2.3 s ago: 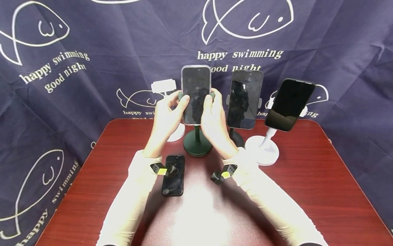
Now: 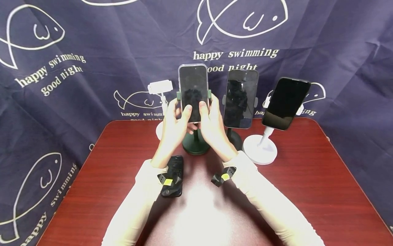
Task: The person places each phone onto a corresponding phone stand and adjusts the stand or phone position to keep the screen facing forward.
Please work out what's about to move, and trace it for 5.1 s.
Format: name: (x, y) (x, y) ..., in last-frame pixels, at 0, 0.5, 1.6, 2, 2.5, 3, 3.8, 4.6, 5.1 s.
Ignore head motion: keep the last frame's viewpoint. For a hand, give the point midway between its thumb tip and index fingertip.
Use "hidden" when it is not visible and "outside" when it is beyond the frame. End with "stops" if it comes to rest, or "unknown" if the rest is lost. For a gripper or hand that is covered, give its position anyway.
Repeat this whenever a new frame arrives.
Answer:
white phone stand: (165, 108) (165, 108) (165, 108) (165, 108) (162, 112) (163, 111) (164, 114) (162, 118) (162, 120)
left hand: (191, 102) (192, 115) (170, 115) (160, 104) (155, 94) (156, 84) (156, 85) (155, 91) (154, 93)
right hand: (207, 97) (204, 110) (187, 134) (179, 136) (175, 136) (178, 142) unknown

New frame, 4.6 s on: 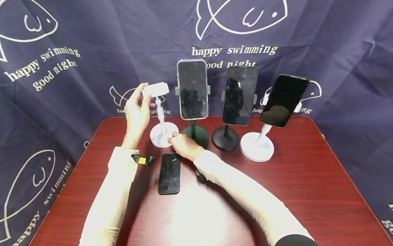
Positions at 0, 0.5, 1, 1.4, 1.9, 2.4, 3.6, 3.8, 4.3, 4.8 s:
white phone stand: (161, 115) (160, 117) (159, 119) (160, 122) (159, 124) (158, 126) (156, 128) stops
left hand: (153, 88) (152, 90) (152, 95) (150, 98) (148, 100) (148, 102) (144, 105) (143, 108) (160, 137) (176, 154)
right hand: (175, 144) (177, 145) (178, 148) (177, 152) (178, 154) (177, 156) (176, 160) (177, 160) (181, 166) (186, 173)

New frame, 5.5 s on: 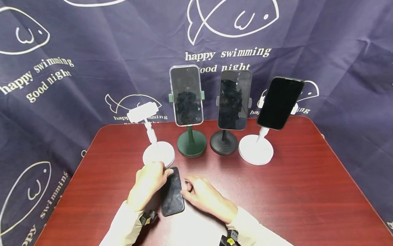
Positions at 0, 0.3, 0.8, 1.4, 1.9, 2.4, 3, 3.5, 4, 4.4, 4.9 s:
black smartphone: (173, 191) (172, 191) (173, 191) (182, 195) (182, 194) (182, 195) (182, 195) (181, 193) (176, 186) (174, 183) (174, 177)
left hand: (172, 174) (166, 176) (166, 179) (173, 179) (177, 178) (176, 178) (176, 174) (174, 171) (168, 165) (165, 161) (165, 154)
right hand: (186, 188) (185, 197) (185, 202) (193, 205) (193, 205) (192, 206) (191, 207) (191, 202) (189, 200) (187, 202) (187, 195)

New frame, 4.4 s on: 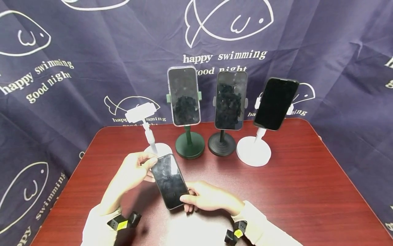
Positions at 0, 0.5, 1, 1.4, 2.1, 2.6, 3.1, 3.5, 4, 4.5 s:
black smartphone: (170, 181) (171, 174) (170, 171) (170, 167) (165, 154) (160, 149) (155, 143) (151, 137) (150, 133) (149, 134)
left hand: (162, 161) (163, 155) (167, 152) (165, 152) (161, 145) (157, 146) (153, 141) (148, 132) (147, 128) (145, 129)
right hand: (184, 202) (184, 195) (184, 192) (183, 188) (181, 177) (178, 172) (171, 162) (170, 158) (167, 155) (162, 152)

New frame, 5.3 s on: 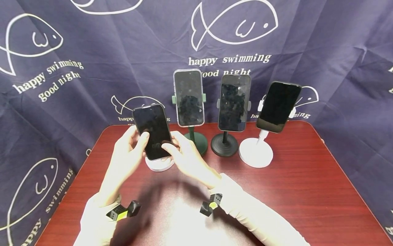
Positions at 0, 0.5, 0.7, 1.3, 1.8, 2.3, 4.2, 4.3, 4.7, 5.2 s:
black smartphone: (153, 132) (153, 124) (153, 123) (153, 120) (151, 119) (149, 117) (146, 112) (146, 112) (144, 112) (142, 111)
white phone stand: (159, 164) (159, 164) (159, 164) (159, 164) (159, 164) (159, 164) (159, 164) (159, 164) (159, 164) (159, 138)
left hand: (153, 132) (148, 135) (143, 133) (139, 126) (134, 120) (134, 114) (141, 110) stops
right hand: (165, 143) (164, 135) (164, 134) (164, 132) (163, 130) (162, 128) (157, 123) unknown

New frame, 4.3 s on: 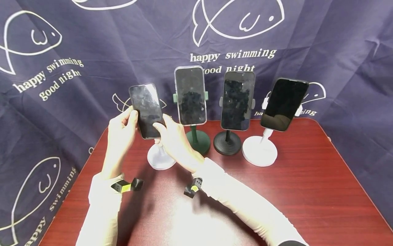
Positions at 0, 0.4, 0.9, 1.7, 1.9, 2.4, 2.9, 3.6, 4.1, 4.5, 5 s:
black smartphone: (147, 111) (145, 111) (143, 110) (139, 111) (138, 113) stops
left hand: (142, 109) (142, 110) (142, 108) (135, 113) (134, 113) stops

